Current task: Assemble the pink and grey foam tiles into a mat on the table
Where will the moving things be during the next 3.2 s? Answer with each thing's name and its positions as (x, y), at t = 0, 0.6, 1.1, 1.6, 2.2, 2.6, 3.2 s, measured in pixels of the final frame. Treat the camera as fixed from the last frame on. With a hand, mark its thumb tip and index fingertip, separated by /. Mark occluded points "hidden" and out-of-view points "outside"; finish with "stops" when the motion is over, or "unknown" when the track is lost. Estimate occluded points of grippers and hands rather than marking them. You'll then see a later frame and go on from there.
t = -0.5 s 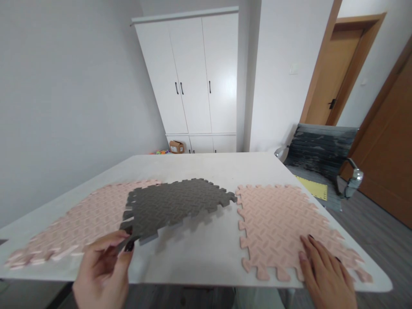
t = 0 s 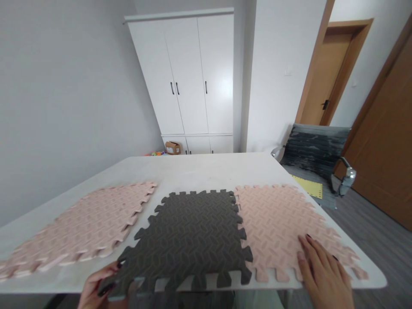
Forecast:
dark grey foam tile: (178, 220) (188, 234) (200, 217) (199, 215) (200, 222) stops

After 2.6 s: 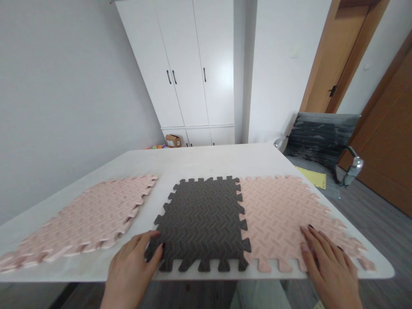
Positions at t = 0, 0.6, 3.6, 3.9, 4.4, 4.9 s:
pink foam tile: (93, 212) (93, 212) (125, 181) (224, 147) (262, 162) (260, 162)
left hand: (162, 243)/(159, 234) (240, 240)/(242, 221) (100, 203)/(96, 207) (199, 165)/(197, 165) (241, 176)/(238, 172) (250, 183)/(247, 178)
right hand: (305, 250)/(304, 228) (305, 250)/(304, 228) (280, 275)/(270, 249) (296, 252)/(283, 228) (294, 176)/(292, 171) (290, 173)/(290, 169)

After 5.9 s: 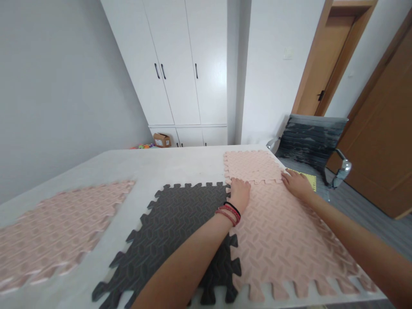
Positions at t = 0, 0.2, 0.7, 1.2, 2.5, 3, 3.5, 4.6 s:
pink foam tile: (59, 226) (59, 226) (59, 226) (59, 226) (59, 226) hidden hidden (201, 168)
left hand: (249, 192)/(246, 184) (252, 194)/(248, 186) (253, 195)/(248, 188) (255, 196)/(251, 189) (88, 244)/(83, 246) unknown
right hand: (284, 178)/(281, 173) (275, 181)/(268, 174) (267, 185)/(260, 180) (279, 185)/(276, 181) (282, 191)/(276, 182) stops

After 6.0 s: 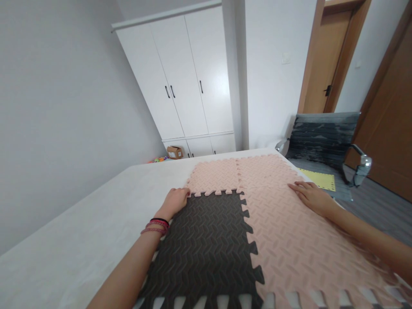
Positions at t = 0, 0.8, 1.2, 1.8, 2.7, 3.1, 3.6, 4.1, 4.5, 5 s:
left hand: (191, 199)/(189, 194) (192, 203)/(190, 198) (197, 204)/(196, 196) (202, 198)/(198, 192) (208, 195)/(203, 191) (211, 194)/(202, 191) (218, 191)/(203, 193) (218, 184)/(205, 188) (220, 185)/(205, 191) (220, 181)/(209, 183)
right hand: (297, 193)/(289, 185) (298, 192)/(290, 184) (298, 192)/(290, 185) (252, 187)/(251, 183) (238, 187)/(237, 182) (238, 188)/(236, 183) (236, 174)/(234, 168) (234, 170)/(234, 169) (235, 164)/(234, 163) (235, 161)/(234, 159)

